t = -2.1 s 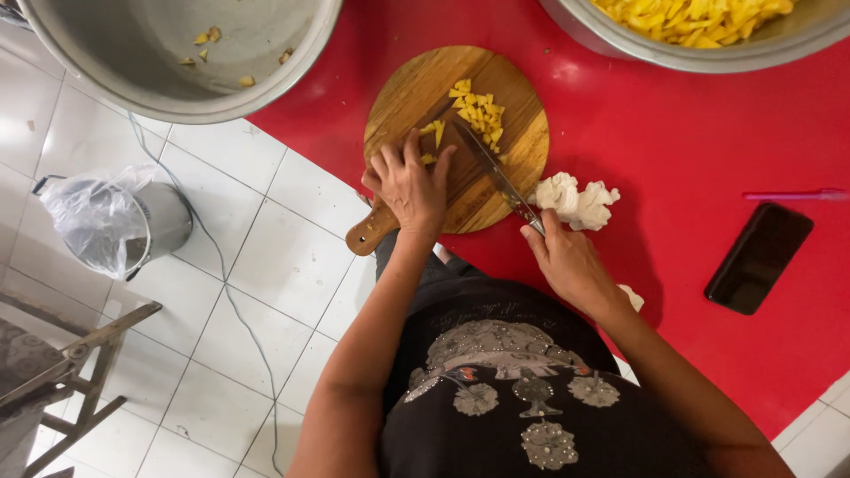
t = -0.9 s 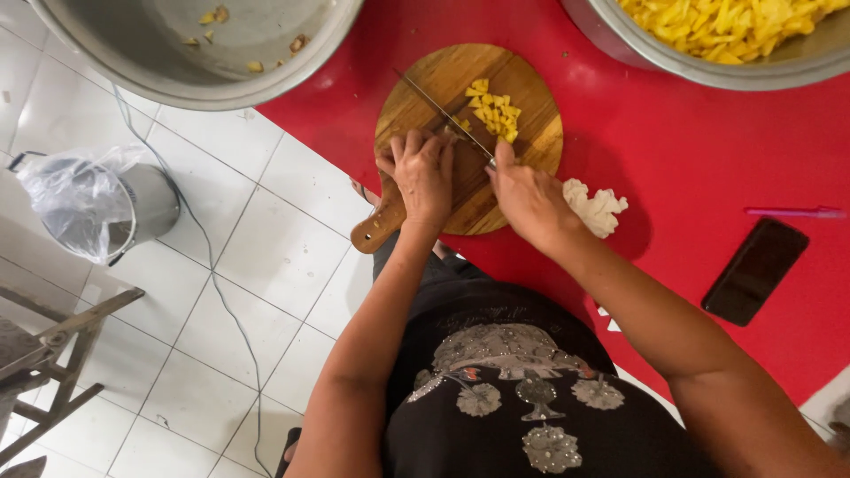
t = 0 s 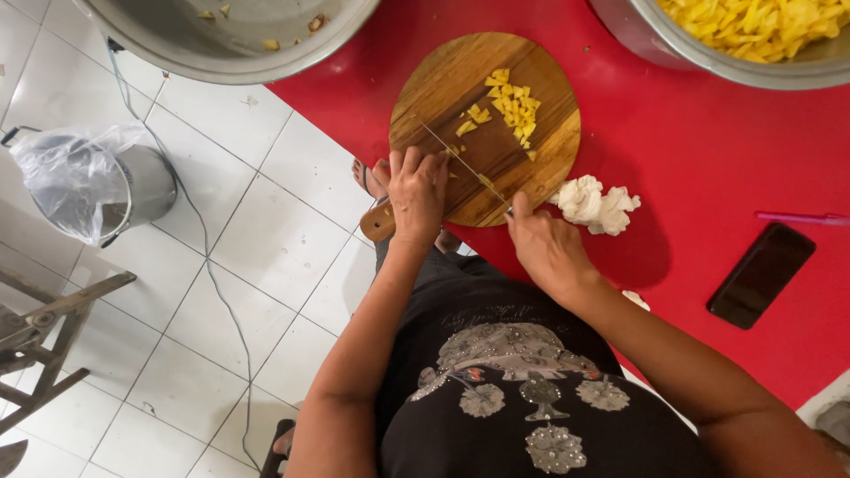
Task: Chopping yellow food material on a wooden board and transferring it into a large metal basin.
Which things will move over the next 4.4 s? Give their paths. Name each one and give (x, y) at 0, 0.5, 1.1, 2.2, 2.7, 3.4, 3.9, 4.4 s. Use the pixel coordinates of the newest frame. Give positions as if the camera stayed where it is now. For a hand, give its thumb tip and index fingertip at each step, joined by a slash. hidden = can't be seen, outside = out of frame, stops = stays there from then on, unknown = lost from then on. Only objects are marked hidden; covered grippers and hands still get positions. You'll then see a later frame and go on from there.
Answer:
kitchen knife: (481, 179) (491, 165) (463, 186) (527, 156) (526, 177) (539, 164) (505, 179) (482, 160)
left hand: (447, 160)/(440, 164) (447, 177)/(435, 166) (436, 174)/(429, 183) (502, 50)/(508, 22) unknown
right hand: (503, 218)/(518, 216) (510, 215)/(526, 211) (488, 228)/(505, 223) (542, 199)/(557, 174) (538, 210)/(547, 194) (552, 205)/(563, 198) (529, 220)/(545, 217) (512, 199)/(517, 196)

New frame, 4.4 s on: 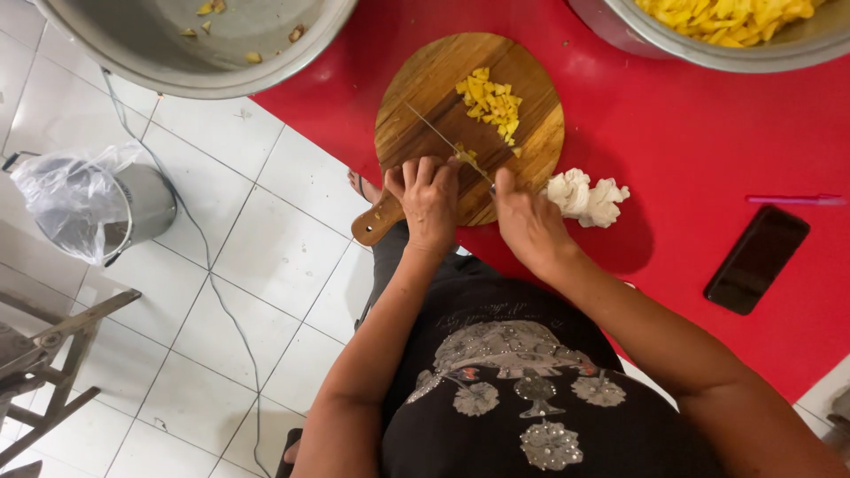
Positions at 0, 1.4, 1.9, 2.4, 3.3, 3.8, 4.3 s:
kitchen knife: (466, 159) (504, 168) (514, 169) (515, 166) (471, 164) (462, 153) (482, 165)
left hand: (453, 161)/(450, 175) outside unknown
right hand: (498, 196)/(503, 194) (525, 206)/(540, 189) (533, 201)/(538, 196) (538, 197)/(545, 196) (497, 202)/(514, 197) (489, 184)/(500, 185) (505, 204)/(523, 201)

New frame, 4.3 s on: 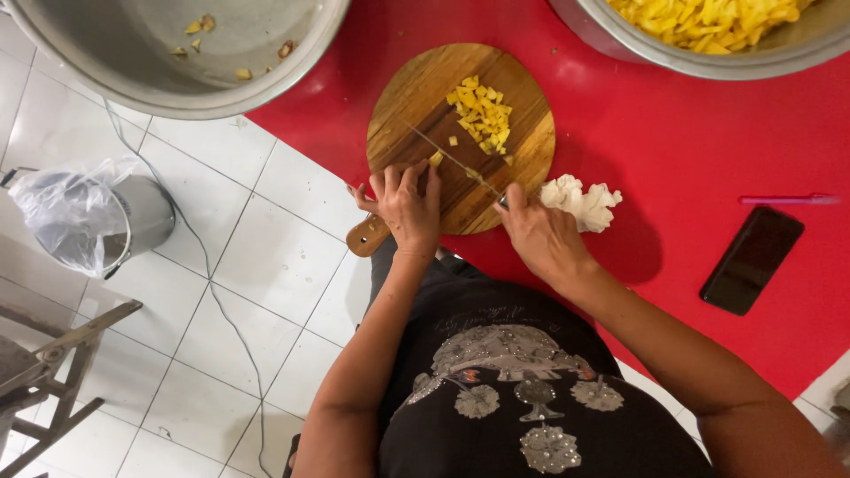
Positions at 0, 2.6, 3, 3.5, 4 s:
kitchen knife: (471, 173) (508, 177) (512, 177) (504, 156) (484, 160)
yellow food strips: hidden hidden hidden (444, 97) (439, 149)
left hand: (432, 169)/(423, 169) outside outside (444, 114)/(432, 98) (440, 166)/(423, 140)
right hand: (495, 211)/(513, 208) (515, 202)/(522, 199) (515, 201)/(525, 198) (521, 198)/(528, 189) (506, 207)/(524, 195)

